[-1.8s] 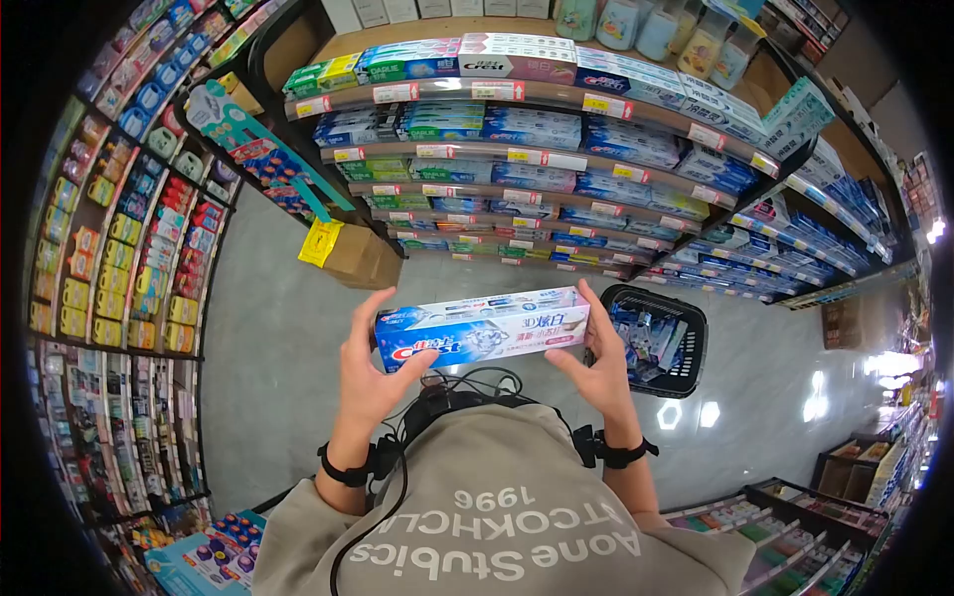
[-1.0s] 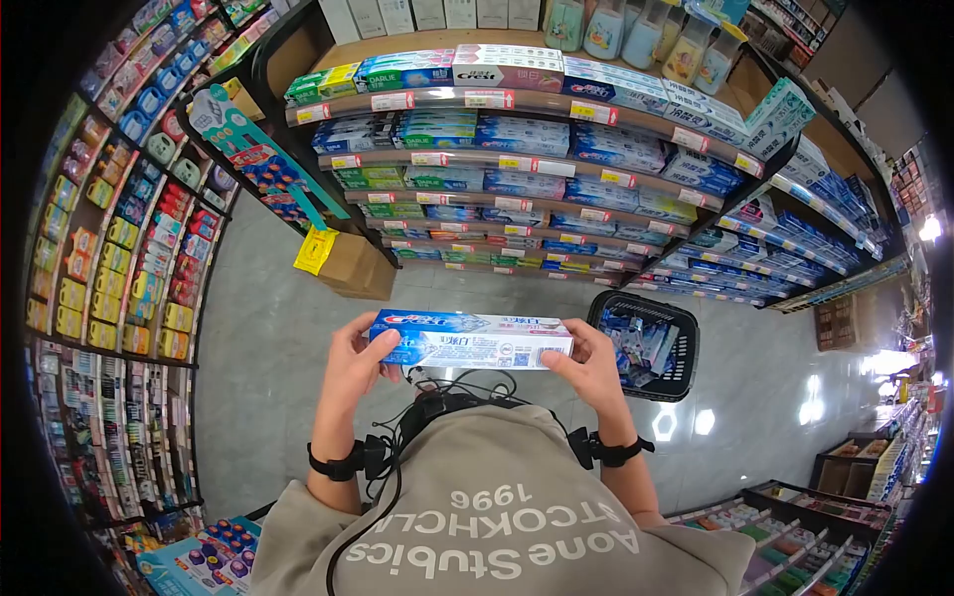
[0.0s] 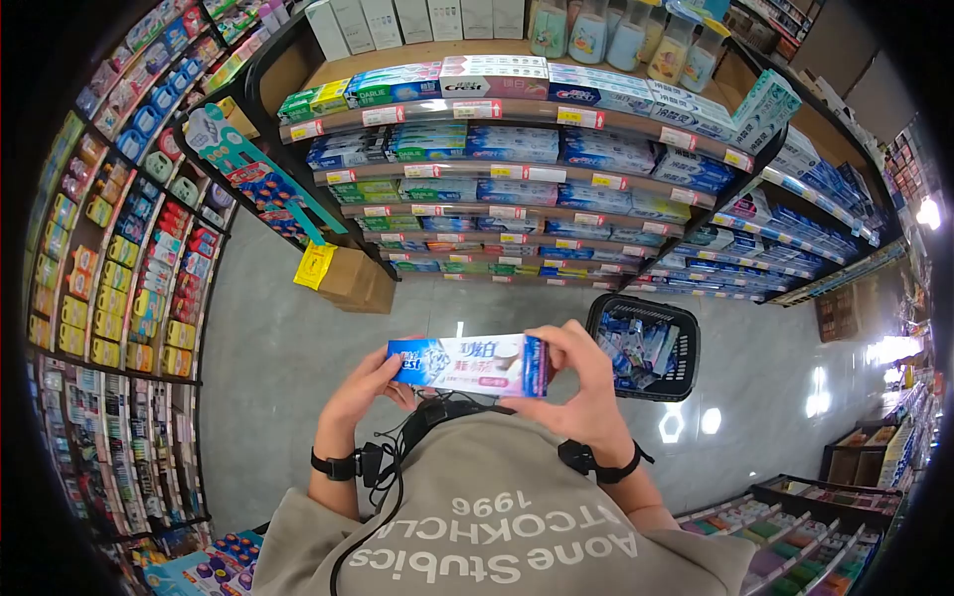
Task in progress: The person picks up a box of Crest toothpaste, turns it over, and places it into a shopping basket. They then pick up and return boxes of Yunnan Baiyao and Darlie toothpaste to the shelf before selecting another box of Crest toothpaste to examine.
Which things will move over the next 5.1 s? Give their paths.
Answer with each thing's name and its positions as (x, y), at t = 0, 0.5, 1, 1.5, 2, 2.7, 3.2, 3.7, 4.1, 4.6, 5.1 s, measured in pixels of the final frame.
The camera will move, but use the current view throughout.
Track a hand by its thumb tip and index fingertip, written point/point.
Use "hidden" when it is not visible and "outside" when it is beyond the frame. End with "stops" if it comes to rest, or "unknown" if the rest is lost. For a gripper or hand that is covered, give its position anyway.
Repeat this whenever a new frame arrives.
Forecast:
blue and white Crest toothpaste box: (465, 365) (453, 391) (453, 409) (452, 366) (480, 341) (501, 366) (503, 374) (507, 349) (492, 352) (483, 347) (476, 347)
left hand: (400, 355)/(421, 347) (410, 373)/(425, 361) (419, 385)/(432, 367) (391, 364)/(389, 341) (395, 388)/(376, 329) (460, 414)/(460, 362) (469, 414)/(470, 370) (462, 409)/(455, 346) (424, 372)/(424, 319) (414, 350)/(409, 320) (409, 342)/(407, 324)
right hand: (507, 397)/(530, 334) (482, 431)/(473, 362) (472, 452)/(446, 383) (506, 418)/(511, 337) (547, 364)/(575, 296) (542, 341)/(520, 310) (531, 344)/(500, 321) (565, 321)/(540, 297) (562, 322)/(558, 304) (547, 336)/(559, 303) (542, 336)/(550, 304)

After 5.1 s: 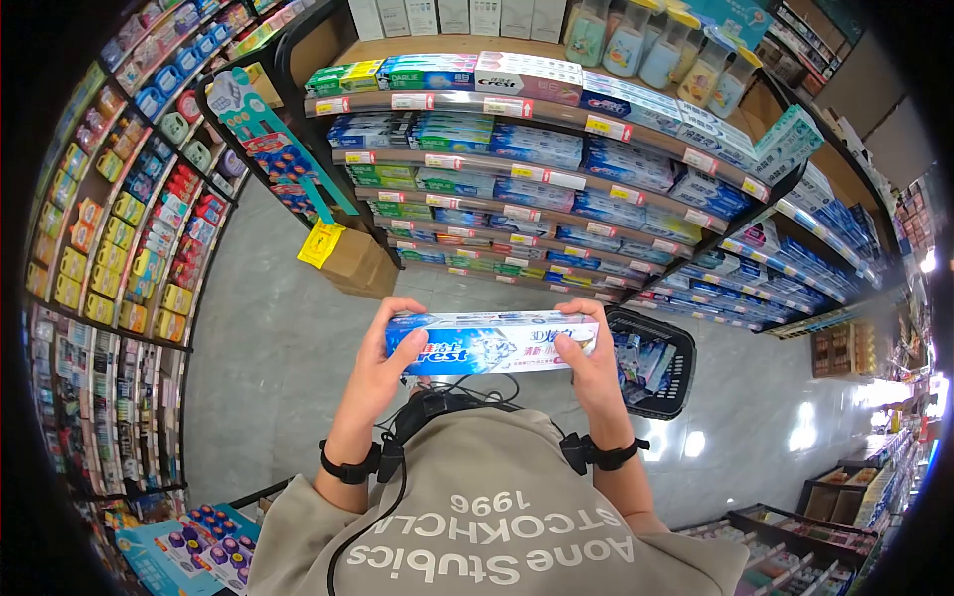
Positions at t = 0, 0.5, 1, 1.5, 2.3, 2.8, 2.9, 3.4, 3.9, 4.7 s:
blue and white Crest toothpaste box: (490, 343) (482, 344) (483, 350) (493, 351) (488, 345) (474, 334) (471, 333) (486, 343) (504, 340) (533, 280)
left hand: (424, 330)/(422, 312) (414, 330)/(413, 313) (418, 339)/(418, 321) (430, 341)/(429, 323) (432, 331)/(429, 313) (417, 324)/(415, 306) (414, 320)/(411, 303) (437, 341)/(430, 311) (464, 333)/(461, 299) (505, 270)/(497, 254)
right hand: (556, 338)/(566, 308) (548, 336)/(558, 307) (548, 342)/(558, 315) (557, 347)/(563, 322) (545, 343)/(552, 321) (531, 335)/(536, 312) (534, 333)/(539, 310) (548, 357)/(548, 320) (557, 357)/(557, 327) (581, 300)/(581, 292)

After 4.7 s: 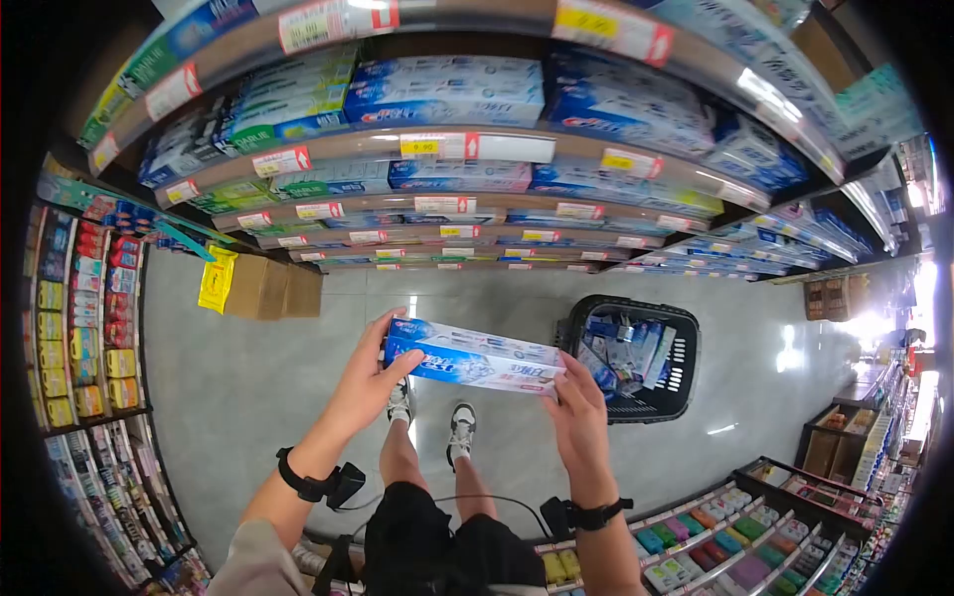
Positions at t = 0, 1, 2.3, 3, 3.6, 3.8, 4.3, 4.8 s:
blue and white Crest toothpaste box: (474, 358) (453, 166) (452, 173) (458, 174) stops
left hand: (417, 357)/(402, 317) (410, 184)/(387, 152) (403, 124)/(403, 115) (399, 101)/(401, 90) (387, 101)/(389, 89) (383, 102)/(386, 90) (374, 104)/(377, 92) (380, 171)/(371, 146)
right hand: (562, 378)/(560, 353) (504, 186)/(537, 157) (505, 169)/(523, 144) (507, 168)/(525, 144) (510, 165)/(520, 146) (507, 167)/(522, 147) (501, 167)/(518, 143) (583, 364)/(589, 356)

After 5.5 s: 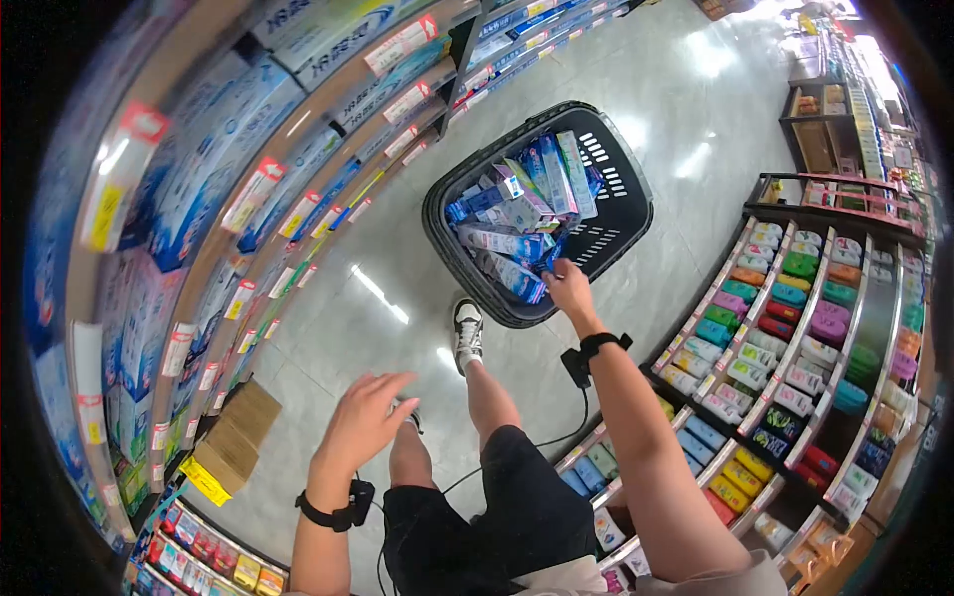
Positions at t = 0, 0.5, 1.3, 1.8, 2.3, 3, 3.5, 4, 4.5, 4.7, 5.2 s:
purple and white Yunnan Baiyao toothpaste box: (522, 197) (525, 198) (557, 469) outside hidden hidden hidden outside (819, 593) outside (824, 582)
left hand: (410, 403)/(411, 377) (409, 308)/(406, 293) (318, 584)/(297, 550) outside unknown
right hand: (546, 274)/(556, 264) (533, 218)/(547, 218) (647, 470)/(617, 457) outside outside unknown

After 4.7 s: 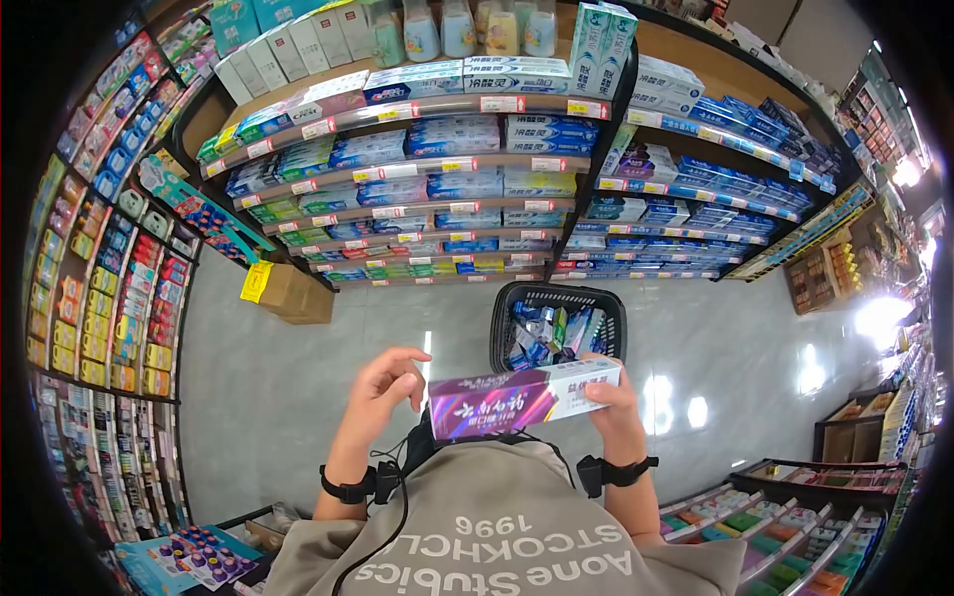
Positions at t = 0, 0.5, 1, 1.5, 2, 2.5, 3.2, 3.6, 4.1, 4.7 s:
purple and white Yunnan Baiyao toothpaste box: (525, 399) (545, 404) (551, 385) (550, 426) (572, 433) (590, 439) (751, 428) (770, 445) (770, 424) (745, 335)
left hand: (416, 377)/(426, 359) (422, 378)/(433, 361) (416, 386)/(427, 366) (453, 448)/(469, 421) (490, 410)/(488, 403) (518, 408)/(522, 403) (714, 429)/(705, 423) (762, 432)/(743, 429) (755, 418)/(735, 418) (704, 337)/(690, 339)
right hand: (594, 392)/(576, 366) (614, 395)/(599, 375) (613, 393)/(599, 372) (614, 432)/(606, 407) (622, 456)/(623, 443) (624, 465)/(629, 441) (775, 430)/(767, 420) (783, 455)/(774, 446) (785, 433)/(777, 421) (779, 347)/(774, 312)

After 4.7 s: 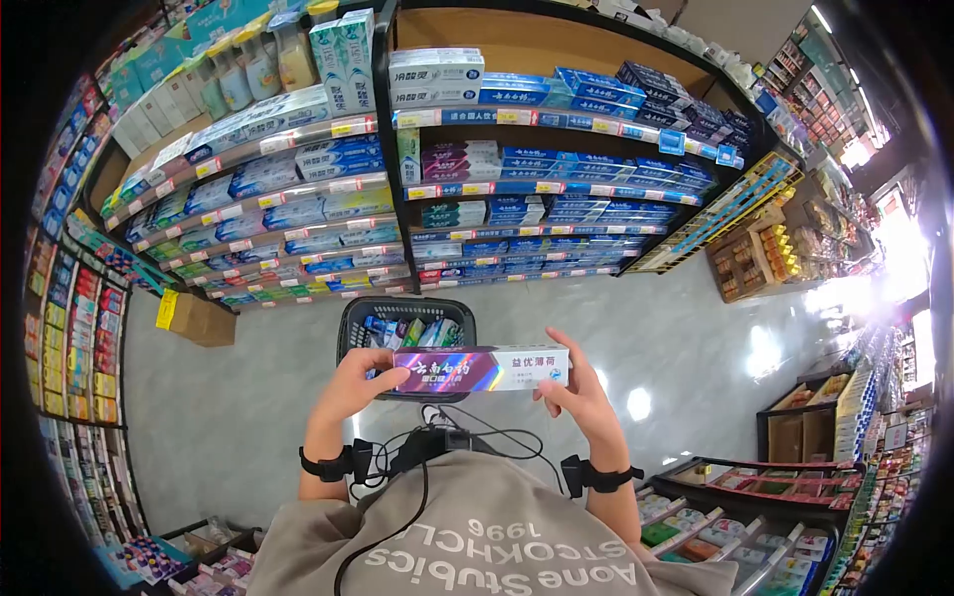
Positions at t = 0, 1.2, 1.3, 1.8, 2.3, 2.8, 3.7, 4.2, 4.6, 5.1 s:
purple and white Yunnan Baiyao toothpaste box: (481, 370) (511, 469) (523, 481) (539, 497) (550, 466) (589, 374) (610, 277) (574, 272) (556, 261) (572, 258)
left hand: (405, 373)/(403, 373) (436, 487)/(438, 451) (448, 493)/(454, 460) (459, 505)/(473, 485) (475, 459)/(492, 446) (531, 374)/(537, 349) (558, 251)/(552, 244) (523, 229)/(522, 222) (491, 228)/(499, 228) (509, 247)/(515, 239)
right hand: (539, 387)/(550, 335) (552, 486)/(563, 444) (560, 498)/(571, 461) (583, 506)/(592, 488) (598, 477)/(608, 457) (633, 374)/(650, 359) (632, 320)/(661, 282) (604, 298)/(619, 239) (587, 300)/(595, 245) (616, 282)/(622, 272)

